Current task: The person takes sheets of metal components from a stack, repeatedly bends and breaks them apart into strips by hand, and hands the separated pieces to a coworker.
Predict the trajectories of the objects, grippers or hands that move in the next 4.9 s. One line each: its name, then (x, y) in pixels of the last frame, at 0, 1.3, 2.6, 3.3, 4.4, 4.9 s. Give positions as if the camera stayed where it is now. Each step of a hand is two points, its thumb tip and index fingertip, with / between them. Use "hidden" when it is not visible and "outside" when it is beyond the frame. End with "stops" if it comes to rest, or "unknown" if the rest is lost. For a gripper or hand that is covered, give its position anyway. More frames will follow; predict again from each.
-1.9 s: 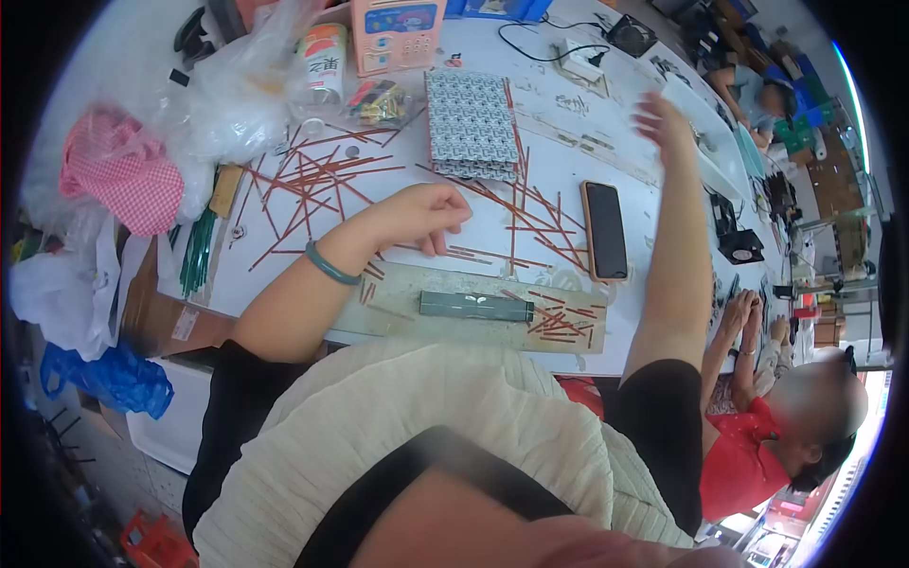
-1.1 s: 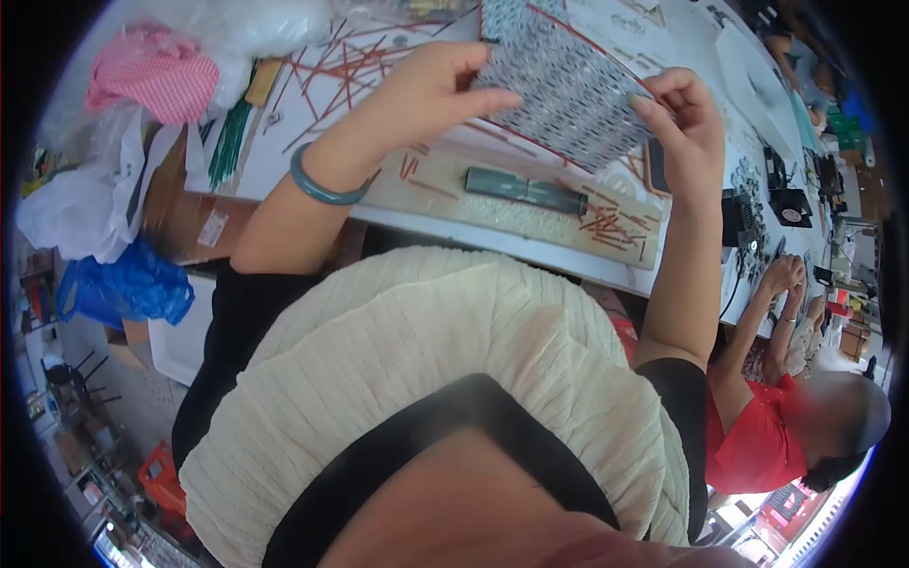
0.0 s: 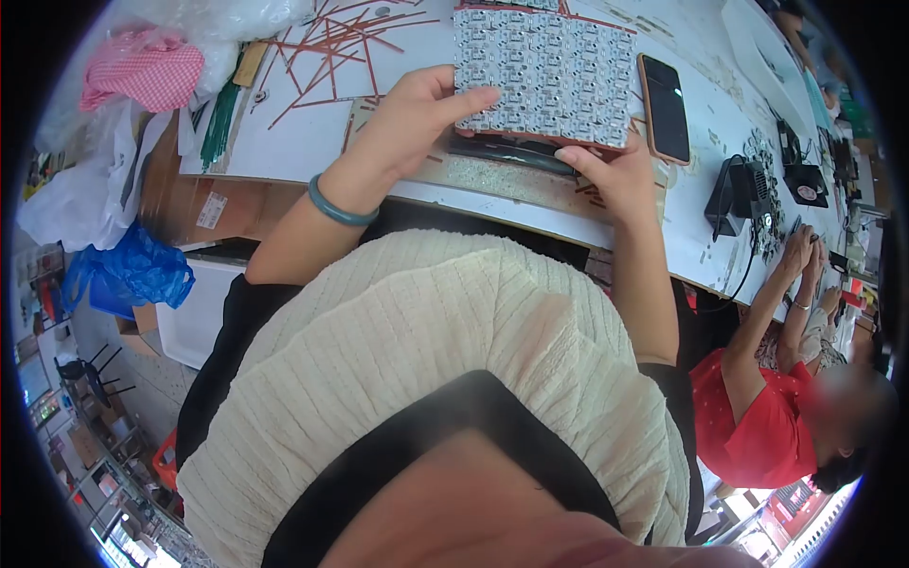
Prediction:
sheet of round metal components: (543, 77) (536, 82) (539, 107) (516, 199) (482, 42) (431, 23)
left hand: (495, 92)/(502, 91) (434, 62)/(484, 88) (495, 127)/(490, 107) (457, 161)/(480, 154) (468, 96)/(468, 79) (435, 70)/(437, 57)
right hand: (560, 154)/(568, 128) (599, 153)/(598, 121) (571, 156)/(583, 135) (585, 186)/(581, 167) (527, 98)/(525, 105) (563, 63)/(561, 66)

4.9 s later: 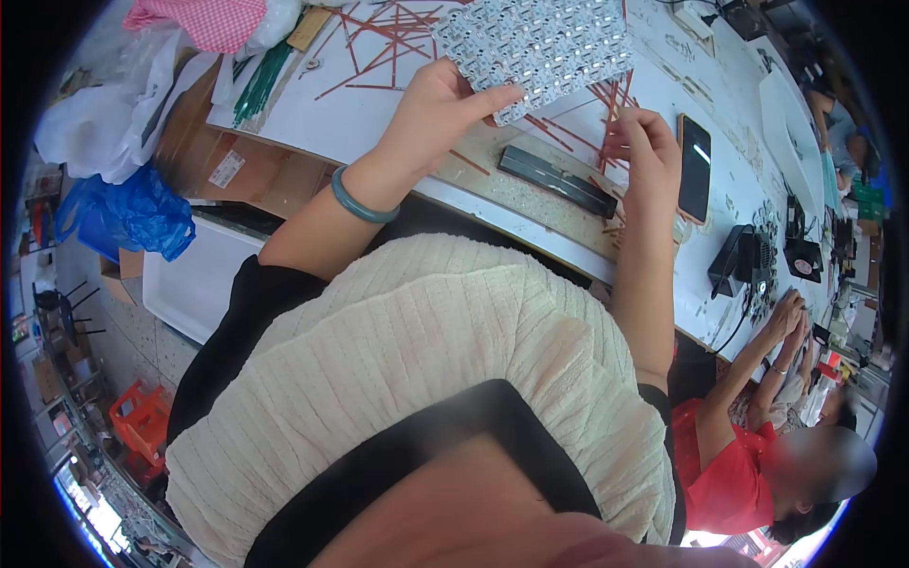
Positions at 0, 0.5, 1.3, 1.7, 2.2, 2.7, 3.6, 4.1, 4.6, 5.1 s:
sheet of round metal components: (537, 48) (587, 146) (585, 157) (576, 157) (592, 155) (561, 151) (604, 149) (590, 150) (577, 141) (579, 153)
left hand: (519, 91)/(520, 78) (508, 114)/(541, 100) (539, 87)/(567, 98) (524, 76)/(561, 92) (508, 69)/(536, 105) (510, 65)/(551, 96) (516, 43)/(580, 90) (577, 98)/(592, 108) (522, 64)/(553, 71) (552, 100)/(570, 99)
right hand: (624, 114)/(620, 115) (699, 184)/(646, 129) (621, 174)/(630, 148) (616, 170)/(625, 144) (624, 163)/(627, 140) (603, 157)/(605, 135) (652, 145)/(657, 131) (621, 168)/(626, 137) (611, 156)/(619, 128) (617, 160)/(619, 126)

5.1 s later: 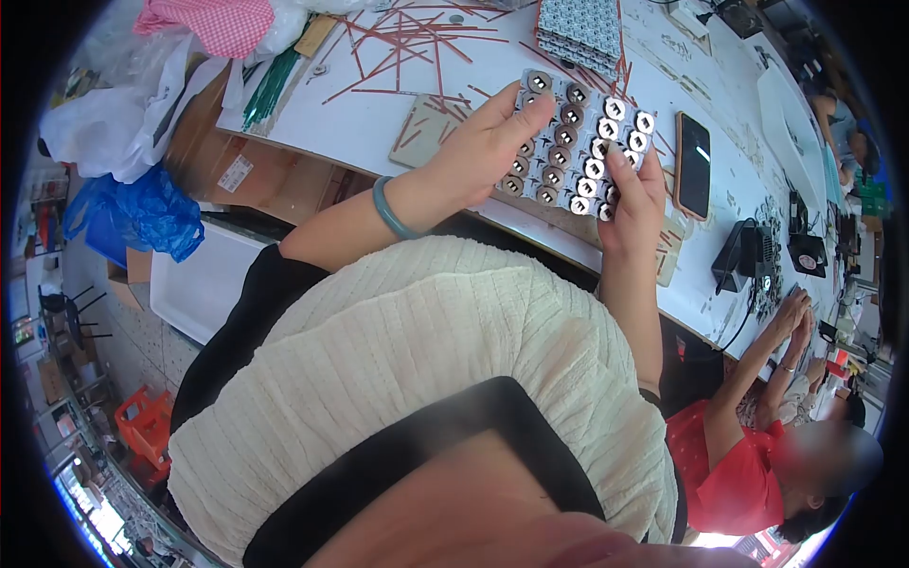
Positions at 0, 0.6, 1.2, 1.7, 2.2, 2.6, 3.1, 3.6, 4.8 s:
sheet of round metal components: (577, 148) (580, 146) (558, 151) (560, 138) (561, 147) (551, 136) (606, 135) (559, 96) (576, 119)
left hand: (548, 96)/(565, 96) (532, 93)/(568, 105) (558, 121)/(563, 108) (551, 112)/(553, 96) (561, 135)/(569, 121) (560, 108)/(575, 111) (535, 82)/(532, 68) (554, 86)/(572, 79) (551, 135)/(560, 98)
right hand: (613, 154)/(615, 121) (618, 147)/(609, 121) (571, 158)/(577, 130) (583, 133)/(589, 108) (599, 140)/(594, 124) (580, 133)/(583, 131) (615, 137)/(631, 125) (583, 119)/(577, 94) (582, 145)/(595, 114)

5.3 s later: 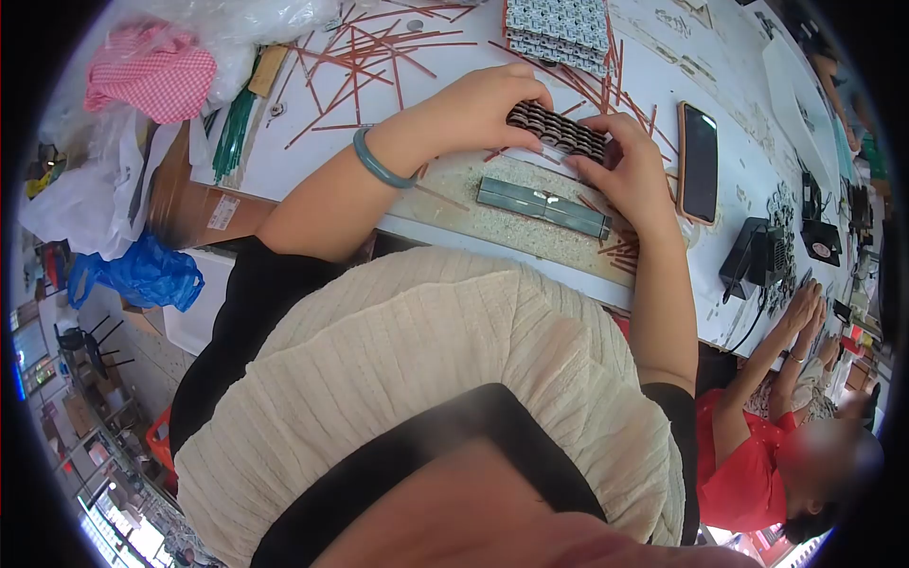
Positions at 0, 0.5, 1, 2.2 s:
sheet of round metal components: (560, 132) (576, 124) (590, 140) (570, 137)
left hand: (531, 146)/(546, 110) (544, 133)/(570, 94) (568, 159)/(581, 119) (562, 101)/(576, 140)
right hand: (577, 164)/(588, 127) (591, 150)/(607, 110) (596, 157)/(608, 119) (616, 121)/(591, 111)

